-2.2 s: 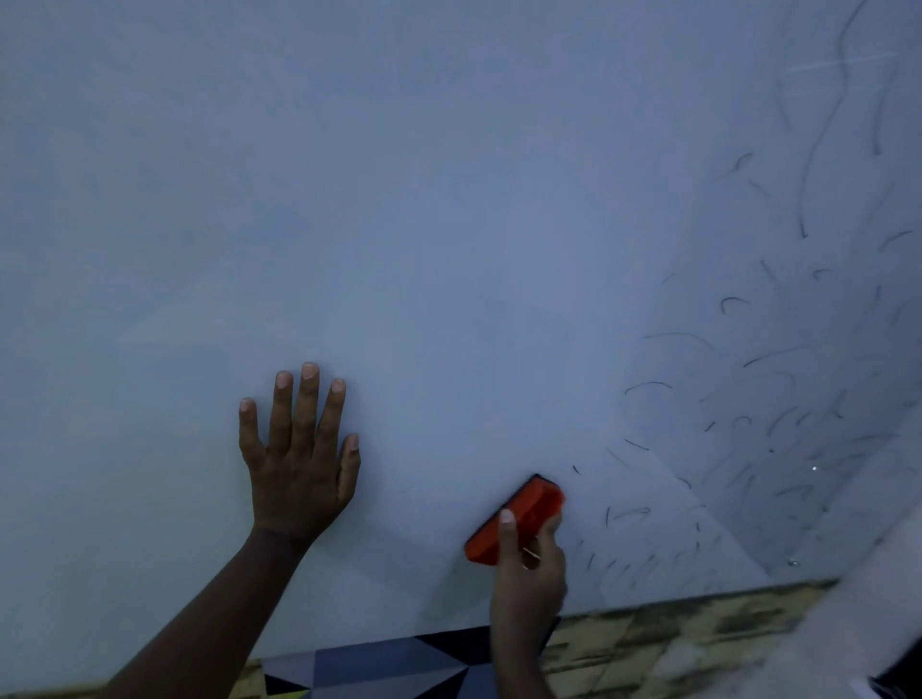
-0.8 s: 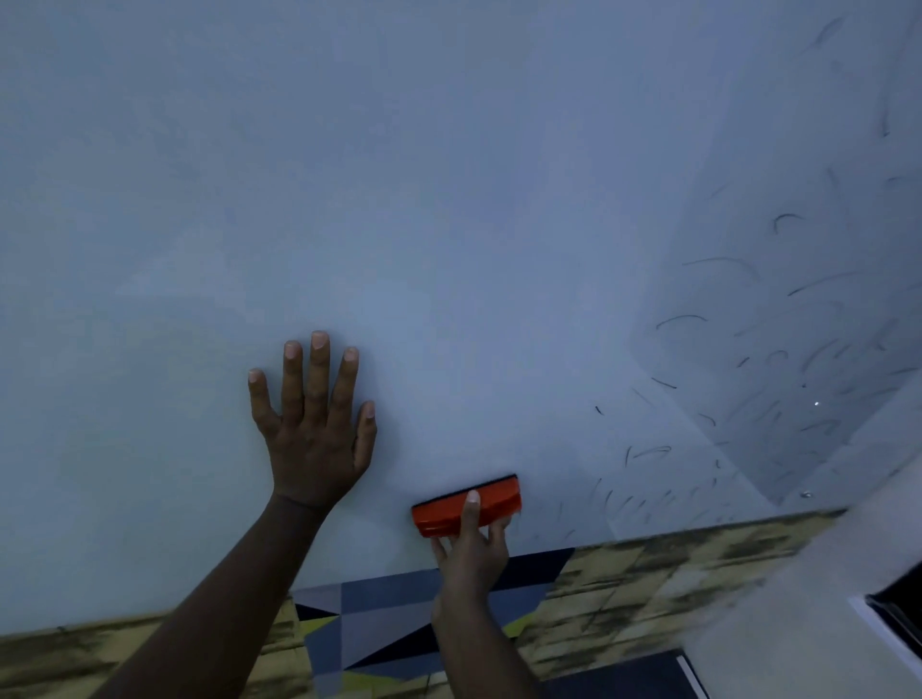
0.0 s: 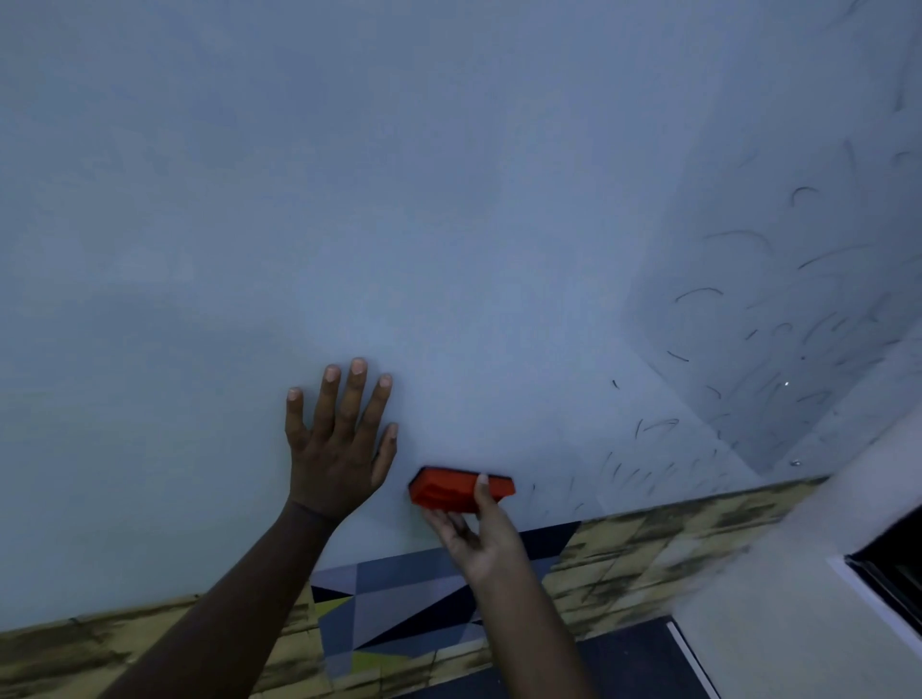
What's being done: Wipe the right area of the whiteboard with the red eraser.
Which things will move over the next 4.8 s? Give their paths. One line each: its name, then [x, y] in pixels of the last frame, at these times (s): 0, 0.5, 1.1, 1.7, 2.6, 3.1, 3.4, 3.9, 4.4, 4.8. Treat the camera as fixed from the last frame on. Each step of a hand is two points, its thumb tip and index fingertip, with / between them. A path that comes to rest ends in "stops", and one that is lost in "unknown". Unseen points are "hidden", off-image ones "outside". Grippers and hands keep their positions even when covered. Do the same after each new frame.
red whiteboard eraser: [461, 490] [453, 532] [565, 468] [568, 533] [551, 459] [586, 431] [611, 411] [649, 380] [699, 334] [621, 379]
left hand: [386, 418]/[371, 371] [390, 426]/[382, 380] [423, 425]/[392, 383] [526, 389]/[536, 344] [525, 395]/[538, 354] stops
right hand: [475, 478]/[459, 492] [460, 520]/[448, 533] [575, 460]/[579, 460] [575, 524]/[562, 542] [536, 480]/[559, 433] unknown

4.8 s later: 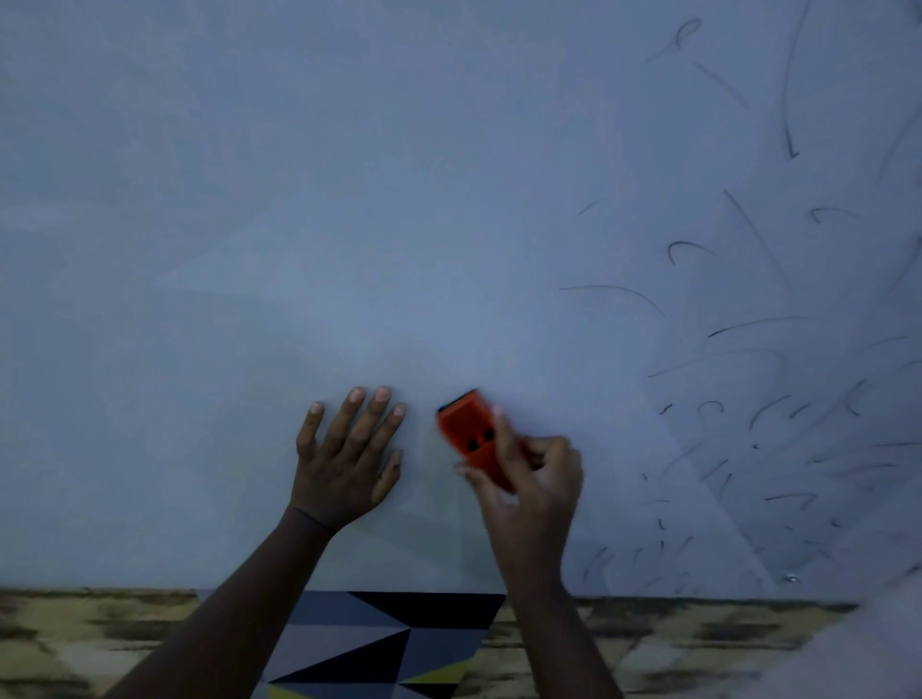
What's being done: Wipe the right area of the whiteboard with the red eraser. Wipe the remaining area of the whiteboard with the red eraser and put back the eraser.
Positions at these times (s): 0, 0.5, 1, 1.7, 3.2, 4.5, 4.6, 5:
red whiteboard eraser: [484, 440] [505, 412] [564, 323] [770, 167] [587, 20] outside outside outside
left hand: [393, 445]/[390, 399] [390, 440]/[390, 394] [378, 253]/[327, 172] [378, 222]/[321, 126] outside outside outside outside
right hand: [461, 464]/[506, 404] [498, 429]/[539, 367] [533, 344]/[600, 294] [744, 161]/[842, 128] [580, 39]/outside outside outside outside

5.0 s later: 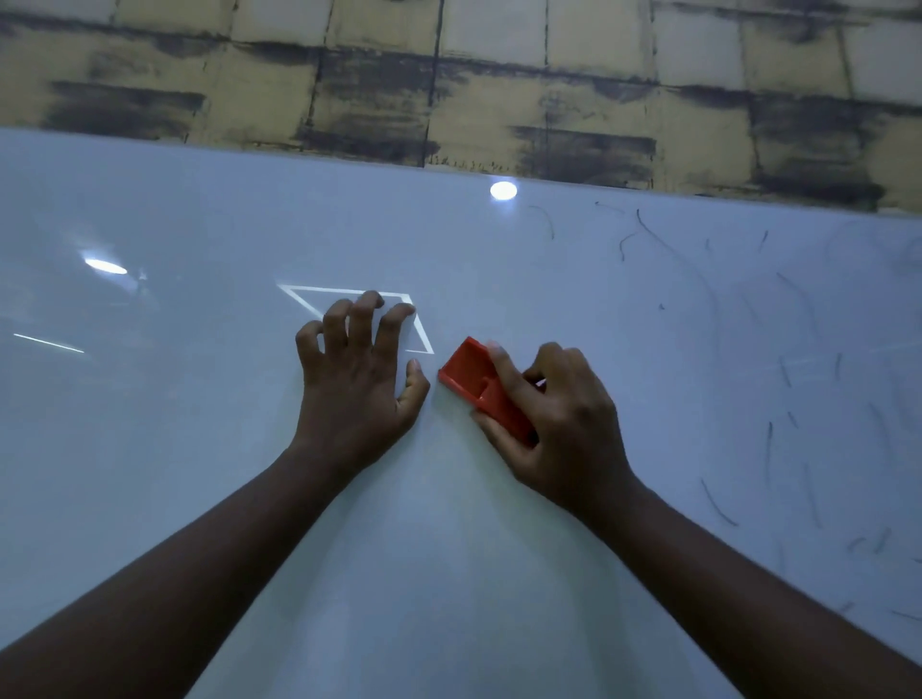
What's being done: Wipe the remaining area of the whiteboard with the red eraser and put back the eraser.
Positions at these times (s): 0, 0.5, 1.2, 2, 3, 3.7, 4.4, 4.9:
red whiteboard eraser: [488, 388] [725, 280] [500, 244] [576, 258] [662, 321] [802, 333] [799, 420] [792, 488]
left hand: [404, 361]/[389, 307] [431, 300]/[425, 233] [443, 300]/[427, 237] [508, 309]/[481, 234] [594, 345]/[574, 275] [586, 374]/[577, 312] [587, 429]/[579, 359] [611, 485]/[585, 406]
right hand: [486, 403]/[503, 336] [707, 292]/[770, 260] [492, 259]/[535, 207] [565, 277]/[607, 224] [650, 345]/[690, 286] [775, 335]/[815, 300] [785, 429]/[813, 377] [768, 524]/[798, 464]

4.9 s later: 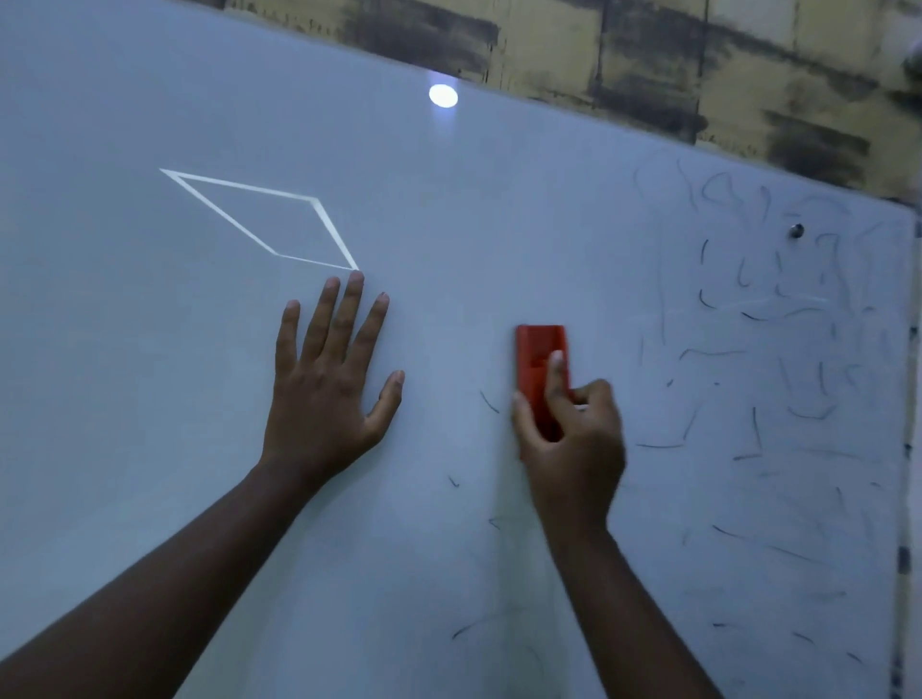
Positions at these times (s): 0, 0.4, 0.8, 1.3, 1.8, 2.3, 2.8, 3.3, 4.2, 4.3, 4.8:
red whiteboard eraser: [543, 378] [511, 427] [609, 510] [451, 546] [606, 574] [447, 681] [610, 693] outside outside outside outside
left hand: [389, 369]/[368, 293] [392, 414]/[367, 340] [387, 441]/[364, 369] [387, 455]/[361, 383] [375, 492]/[352, 426] [366, 544]/[346, 478] [361, 575]/[343, 511] [361, 595]/[342, 528] [359, 661]/[340, 596] [360, 671]/[342, 606] outside/[343, 697]
right hand: [519, 407]/[552, 358] [524, 456]/[540, 402] [582, 524]/[630, 484] [439, 586]/[463, 520] [572, 583]/[631, 535] outside/[444, 646] outside/[637, 659] outside outside outside outside

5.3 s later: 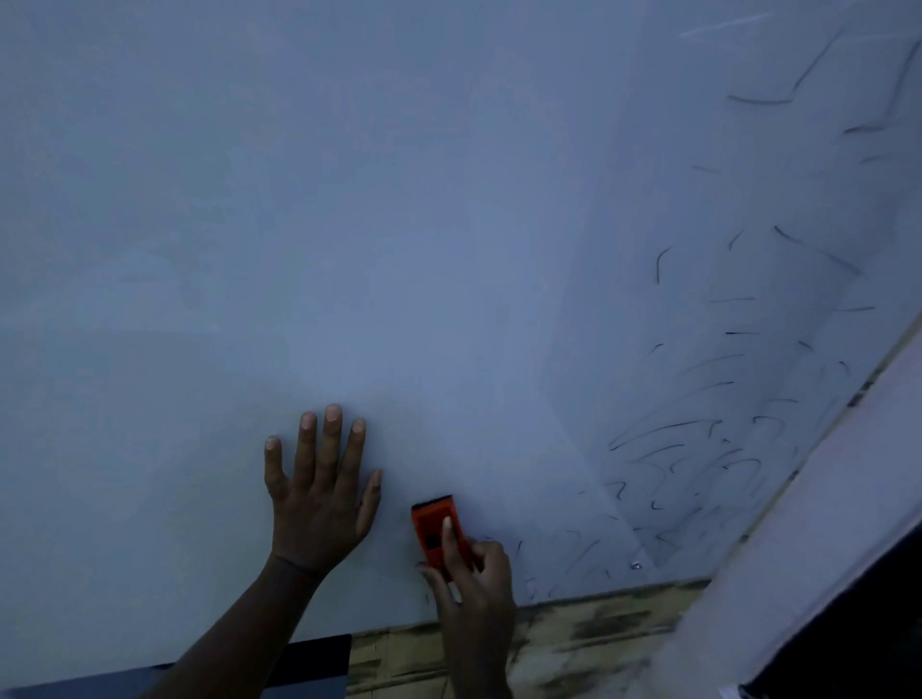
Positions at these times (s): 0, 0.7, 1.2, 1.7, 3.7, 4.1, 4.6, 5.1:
red whiteboard eraser: [442, 538] [509, 537] [401, 614] [499, 541] [537, 602] [563, 526] [579, 595] [571, 498]
left hand: [373, 466]/[347, 416] [376, 477]/[350, 431] [378, 481]/[358, 437] [379, 498]/[361, 455] [504, 486]/[499, 426] [501, 490]/[492, 431] [495, 492]/[493, 443] [493, 492]/[491, 444]
right hand: [421, 571]/[447, 517] [512, 532]/[537, 534] [398, 603]/[406, 612] [507, 537]/[509, 536] [548, 588]/[557, 594] [566, 529]/[603, 529] [589, 590]/[585, 598] [556, 508]/[607, 482]

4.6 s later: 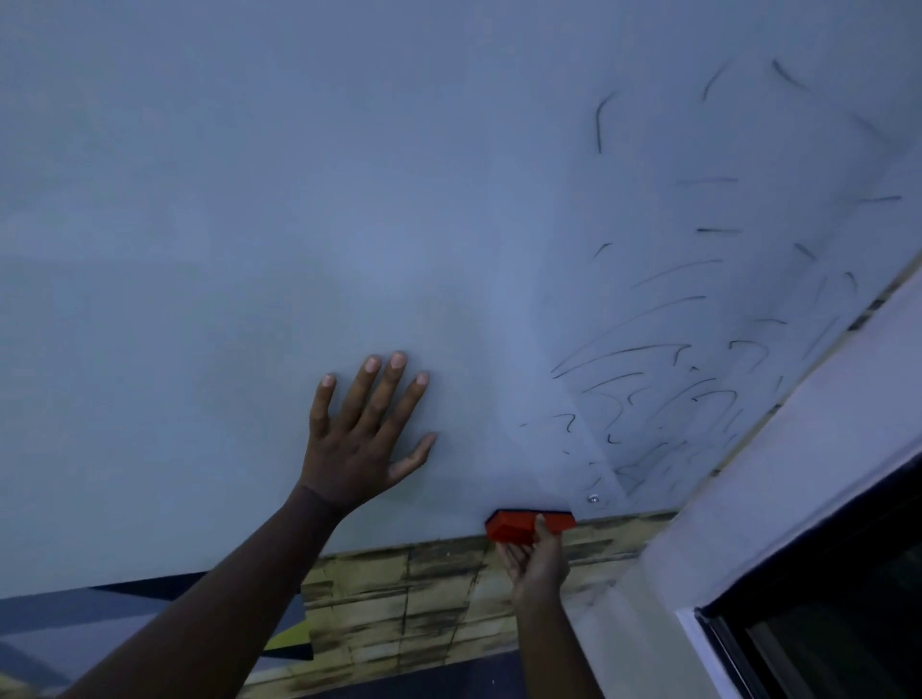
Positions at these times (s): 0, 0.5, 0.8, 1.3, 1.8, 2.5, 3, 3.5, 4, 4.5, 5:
red whiteboard eraser: [529, 525] [505, 429] [568, 475] [600, 410] [607, 389] [565, 460] [544, 391] [771, 282] [534, 336] [848, 155] [631, 187]
left hand: [424, 421]/[408, 366] [422, 421]/[406, 367] [469, 374]/[454, 327] [475, 320]/[462, 257] [478, 322]/[468, 261] [478, 325]/[468, 264] [480, 326]/[468, 265] [477, 333]/[467, 270] [475, 340]/[463, 272] [476, 336]/[466, 271] [473, 126]/outside
right hand: [538, 520]/[536, 527] [486, 439]/[550, 411] [543, 477]/[602, 459] [561, 424]/[617, 391] [577, 411]/[616, 362] [567, 478]/[582, 422] [524, 419]/[551, 351] [757, 276]/[813, 246] [517, 365]/[530, 309] [836, 130]/[881, 124] [619, 195]/[681, 110]

